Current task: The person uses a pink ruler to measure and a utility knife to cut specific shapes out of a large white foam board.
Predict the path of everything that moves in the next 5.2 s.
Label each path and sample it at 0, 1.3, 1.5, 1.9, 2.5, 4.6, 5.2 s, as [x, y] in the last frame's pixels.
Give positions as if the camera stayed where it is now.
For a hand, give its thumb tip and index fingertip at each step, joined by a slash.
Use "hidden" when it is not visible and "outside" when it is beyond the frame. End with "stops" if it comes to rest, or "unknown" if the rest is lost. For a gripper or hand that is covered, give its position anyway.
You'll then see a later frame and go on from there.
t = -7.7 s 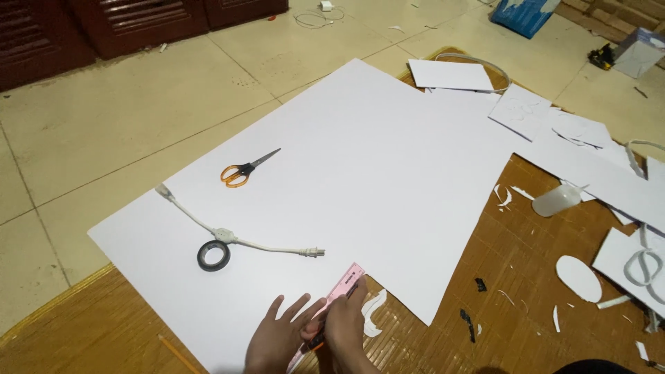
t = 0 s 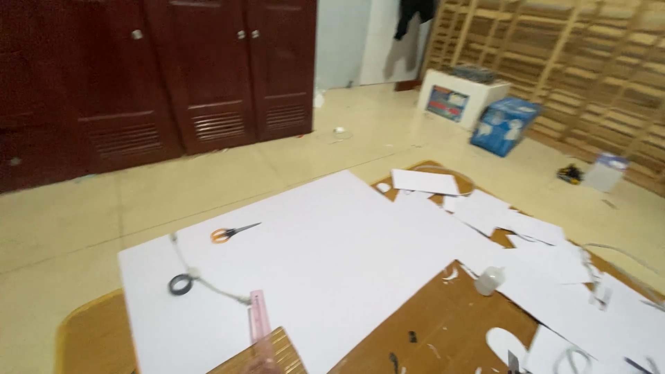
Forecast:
pink ruler: hidden [241, 346] [226, 351] [184, 371] [285, 326] outside outside
orange and black utility knife: hidden [306, 358] [288, 345] [234, 333] [270, 369] [311, 314] [312, 316]
orange pencil: hidden outside outside outside outside [176, 353] [176, 353]

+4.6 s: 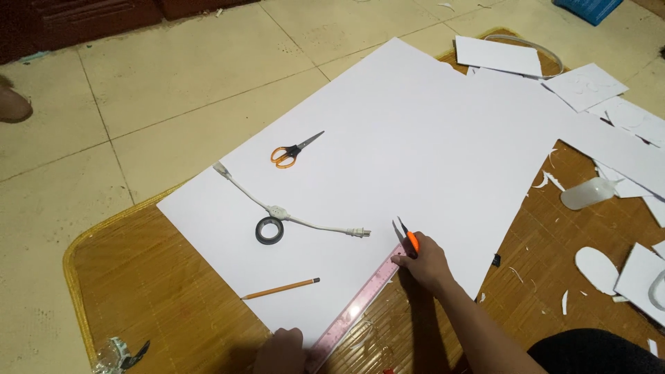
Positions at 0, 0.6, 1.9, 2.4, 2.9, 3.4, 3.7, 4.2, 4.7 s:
pink ruler: [355, 309] [354, 308] [354, 309] [356, 307] [354, 308] [355, 289] [356, 300] stops
orange and black utility knife: [412, 240] [411, 240] [412, 242] [410, 242] [395, 234] [397, 222] [399, 227] [404, 227] [405, 226]
left hand: [306, 352]/[296, 348] [310, 351]/[300, 348] [312, 350]/[298, 351] [312, 346]/[300, 348] [307, 358]/[300, 353] [305, 341]/[298, 331] [313, 344]/[309, 305] [310, 360]/[334, 324] [312, 361]/[336, 326]
right hand: [392, 259]/[406, 250] [389, 258]/[405, 250] [392, 261]/[405, 254] [394, 260]/[406, 255] [392, 259]/[401, 247] [389, 250]/[404, 233] [396, 251]/[406, 237] [391, 250]/[408, 246] [395, 251]/[409, 245]

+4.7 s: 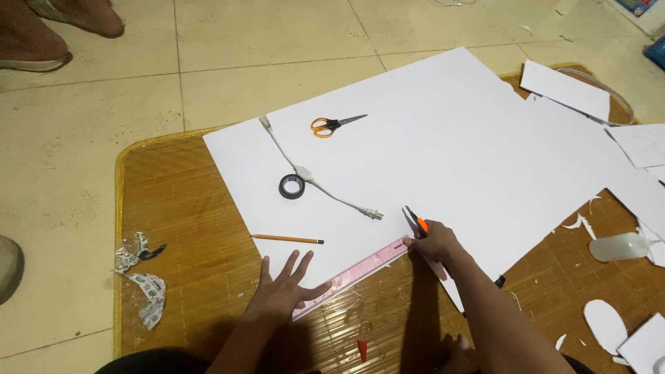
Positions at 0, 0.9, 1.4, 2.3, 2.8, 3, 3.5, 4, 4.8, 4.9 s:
orange and black utility knife: [421, 224] [321, 309] [315, 307] [317, 305] [318, 305] [318, 305] [317, 305] [317, 305] [321, 304] [322, 301]
left hand: [300, 306]/[330, 286] [297, 302]/[321, 289] [302, 308]/[316, 294] [301, 301]/[316, 298] [301, 309]/[308, 303] [301, 309]/[313, 297] [300, 307]/[316, 292] [304, 305]/[313, 292] [299, 308]/[314, 289] [298, 308]/[318, 283]
right hand: [404, 244]/[419, 243] [329, 314]/[314, 300] [324, 306]/[309, 295] [326, 303]/[312, 296] [333, 305]/[312, 293] [334, 304]/[313, 294] [334, 302]/[310, 295] [329, 309]/[313, 300] [333, 306]/[321, 297] [337, 303]/[317, 295]

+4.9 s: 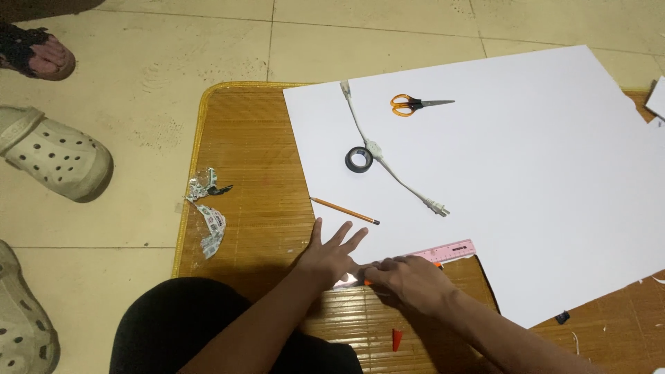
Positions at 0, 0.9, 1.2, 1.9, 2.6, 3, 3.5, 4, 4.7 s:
pink ruler: [412, 256] [414, 255] [415, 254] [408, 259] [409, 256] [400, 256] stops
orange and black utility knife: [369, 283] [371, 281] [370, 279] [370, 283] [373, 281] [384, 273] [386, 277] [388, 277] [391, 277]
left hand: [344, 281]/[368, 264] [342, 276]/[359, 264] [342, 273]/[350, 264] [341, 275]/[352, 264] [344, 274]/[360, 261] [350, 275]/[368, 260] [341, 276]/[374, 264] stops
right hand: [383, 290]/[365, 276] [382, 292]/[366, 275] [387, 290]/[366, 273] [382, 296]/[365, 278] [386, 292]/[367, 274] [397, 282]/[379, 268] [402, 284]/[384, 272] [407, 285]/[388, 274] [410, 280]/[388, 273]

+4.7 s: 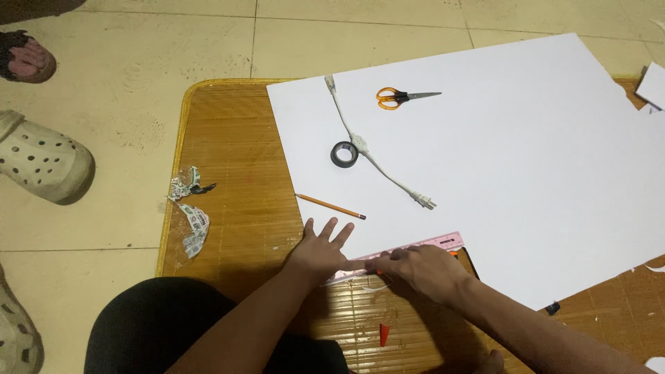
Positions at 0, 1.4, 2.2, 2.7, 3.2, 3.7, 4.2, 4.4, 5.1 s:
pink ruler: [391, 255] [388, 258] [388, 255] [384, 263] stops
orange and black utility knife: [382, 271] [413, 260] [468, 250] [408, 277] [387, 272] [389, 277] [368, 288] [362, 295] [354, 303]
left hand: [332, 274]/[370, 259] [325, 277]/[367, 260] [323, 266]/[363, 255] [307, 271]/[308, 267] [314, 289]/[299, 290] [313, 292]/[301, 294] [311, 293]/[302, 304] [311, 295]/[301, 299] [308, 292]/[302, 298]
right hand: [401, 274]/[379, 267] [433, 257]/[404, 256] [473, 257]/[473, 254] [390, 282]/[391, 282] [373, 277]/[388, 281] [372, 292]/[386, 284] [362, 307]/[369, 295] [365, 315]/[361, 302] [353, 325]/[358, 317]

